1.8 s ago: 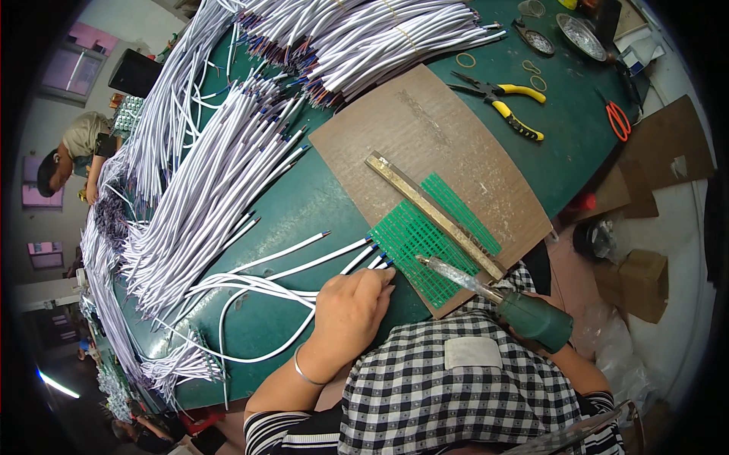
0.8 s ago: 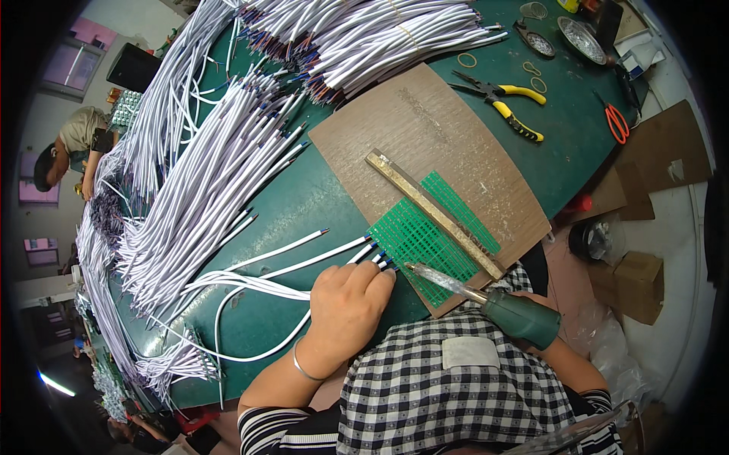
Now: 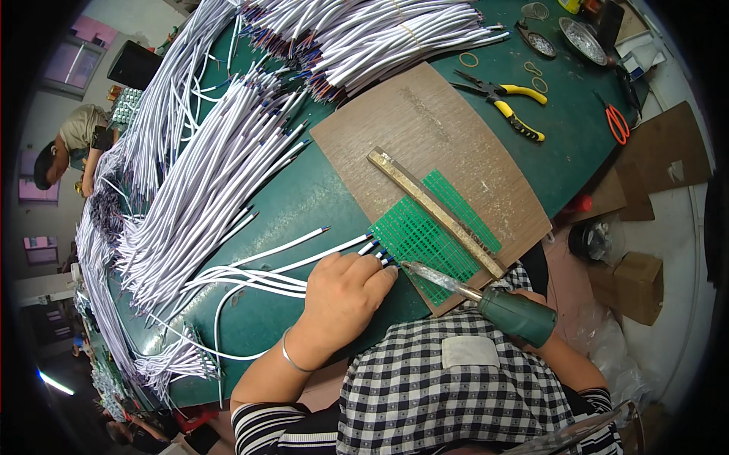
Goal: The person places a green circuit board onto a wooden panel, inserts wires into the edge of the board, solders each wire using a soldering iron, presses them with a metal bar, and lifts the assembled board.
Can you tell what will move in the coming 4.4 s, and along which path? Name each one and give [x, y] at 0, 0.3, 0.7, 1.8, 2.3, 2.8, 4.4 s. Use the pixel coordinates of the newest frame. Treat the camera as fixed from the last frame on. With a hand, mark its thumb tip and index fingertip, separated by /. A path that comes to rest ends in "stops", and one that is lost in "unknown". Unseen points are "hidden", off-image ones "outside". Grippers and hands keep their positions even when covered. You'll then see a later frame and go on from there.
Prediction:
green soldering gun: [497, 306] [496, 307] [514, 299] [549, 205] [547, 274] [536, 294] [496, 315]
white wire: [270, 253] [270, 253] [270, 253] [243, 262] [285, 319] [282, 306] [285, 297]
left hand: [384, 283]/[390, 274] [384, 283]/[391, 275] [384, 282]/[390, 273] [319, 242]/[315, 233] [394, 344]/[408, 335] [375, 300]/[373, 296] [380, 293]/[373, 297]
right hand: [490, 324]/[487, 304] [491, 323]/[490, 306] [496, 323]/[497, 306] [547, 252]/[534, 205] [538, 319]/[528, 272] [526, 336]/[518, 294] [493, 336]/[489, 314]

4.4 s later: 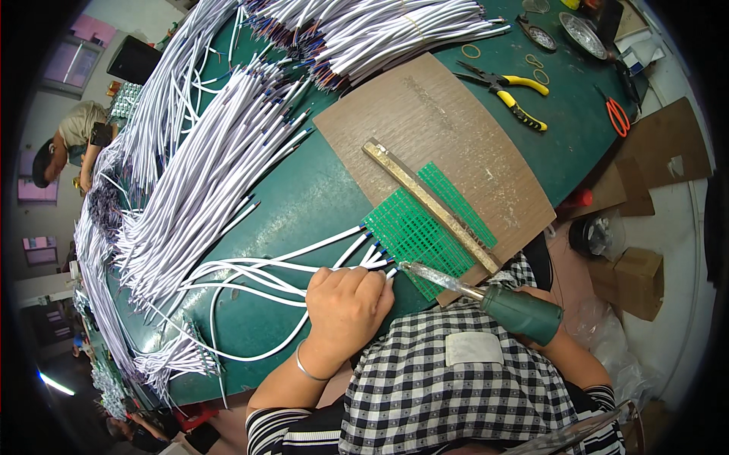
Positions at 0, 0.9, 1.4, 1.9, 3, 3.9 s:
green soldering gun: [501, 305] [501, 308] [530, 288] [534, 284] [522, 304] [518, 307]
white wire: [219, 235] [219, 235] [219, 235] [200, 254] [288, 337] [286, 328]
right hand: [499, 326]/[494, 304] [493, 331]/[496, 306] [508, 312]/[507, 298] [518, 309]/[511, 307] [526, 309]/[506, 304] [521, 313]/[502, 304]

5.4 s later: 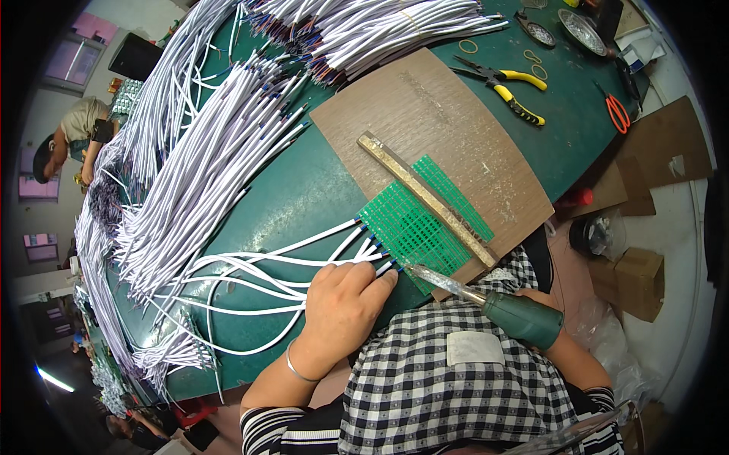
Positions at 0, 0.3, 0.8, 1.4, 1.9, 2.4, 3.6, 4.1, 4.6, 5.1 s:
green soldering gun: [501, 308] [501, 308] [528, 296] [540, 283] [540, 281] [528, 312] [507, 313] [506, 314] [520, 307] [535, 290]
white wire: hidden hidden hidden [216, 228] [236, 305] [281, 344] [285, 332] [286, 328] [285, 332] [290, 328]
left hand: [379, 291]/[390, 278] [378, 291]/[391, 277] [380, 291]/[390, 277] [291, 158]/[288, 155] [394, 299]/[402, 287] [397, 309]/[402, 290] [395, 292]/[395, 287] [397, 292]/[396, 288] [393, 293]/[393, 287] [304, 218]/[301, 215]
right hand: [497, 325]/[500, 306] [495, 320]/[501, 307] [508, 316]/[509, 296] [520, 315]/[515, 277] [525, 308]/[517, 272] [515, 328]/[514, 313] [507, 325]/[504, 309] [515, 321]/[495, 307] [508, 320]/[508, 304] [518, 308]/[518, 292]

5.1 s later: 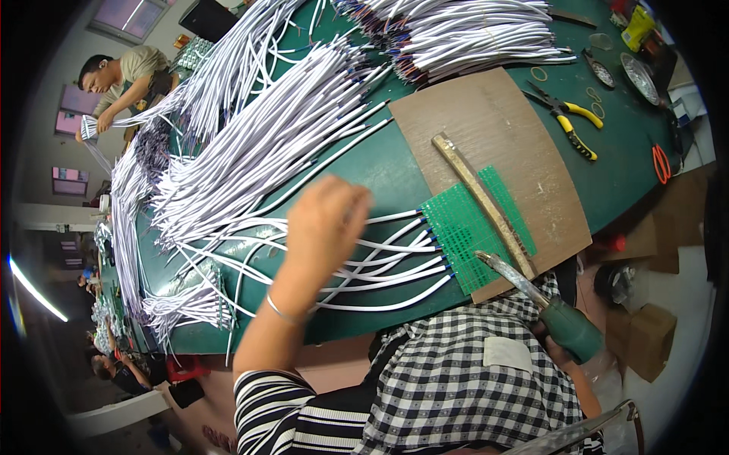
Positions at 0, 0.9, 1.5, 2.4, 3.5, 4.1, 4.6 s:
green soldering gun: [558, 317] [546, 336] [540, 342] [529, 340] [536, 340] [553, 332] [553, 332]
white wire: [308, 176] [322, 306] [322, 303] [326, 294] [324, 294] [337, 299] hidden
white wire: hidden hidden hidden hidden hidden [288, 178] [307, 243]
left hand: [365, 199]/[363, 195] [436, 312]/[452, 299] [432, 300]/[433, 295] [437, 297]/[438, 293] [433, 297]/[436, 291] [370, 123]/[367, 119] [418, 265]/[428, 261]
right hand: [539, 332]/[543, 316] [531, 349]/[533, 332] [540, 348]/[535, 328] [538, 350]/[528, 340] [533, 341]/[530, 328] [541, 338]/[539, 323] [535, 338]/[537, 330]

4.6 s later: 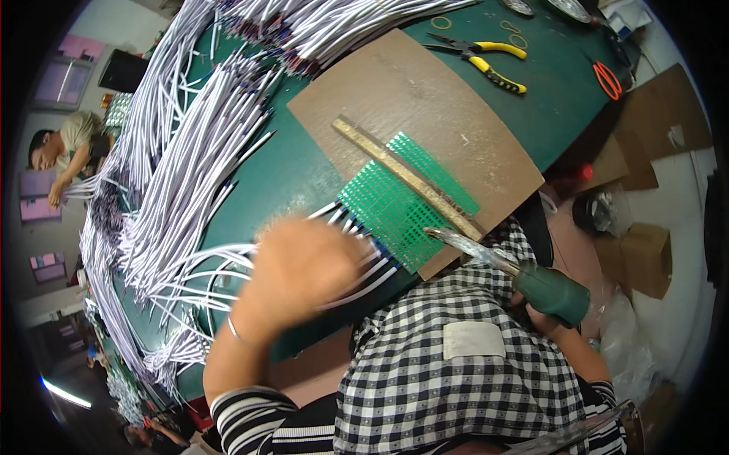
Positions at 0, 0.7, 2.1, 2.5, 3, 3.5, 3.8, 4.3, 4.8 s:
green soldering gun: [532, 284] [525, 306] [512, 305] [510, 305] [508, 307] [515, 306] [539, 290] [514, 304] [544, 285]
white wire: [233, 273] [289, 314] stops
left hand: [350, 262]/[355, 255] [389, 298]/[400, 278] [399, 287]/[392, 285] stops
right hand: [514, 295]/[514, 286] [522, 302]/[510, 292] [535, 324]/[513, 292] [530, 307]/[511, 290] [520, 306]/[510, 295] [507, 323]/[510, 295] [525, 317]/[524, 288] [554, 316]/[521, 287] [521, 310]/[524, 285]

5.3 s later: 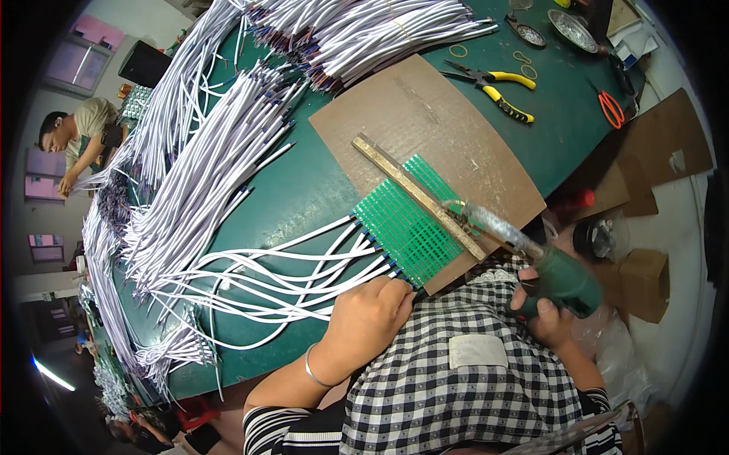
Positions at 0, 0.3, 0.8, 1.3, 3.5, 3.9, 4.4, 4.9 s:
green soldering gun: [552, 270] [564, 216] [609, 69] [560, 61] stops
green circuit board: [415, 222] [415, 222] [415, 222] [415, 222] hidden [411, 185] [422, 211] [422, 211]
brass-colored metal bar: [420, 195] [420, 195] [420, 195] [420, 195] [420, 195] [420, 195] [454, 128] [425, 186]
left hand: [405, 301]/[401, 293] [384, 311]/[376, 272] [294, 311]/[301, 258] [288, 301]/[309, 249] unknown
right hand: [538, 300]/[520, 276] [559, 261]/[541, 213] [607, 72]/[590, 65] [578, 59]/[575, 73] [626, 57]/[623, 24] [440, 218]/[432, 213] [468, 161]/[473, 137] [432, 211]/[435, 183]

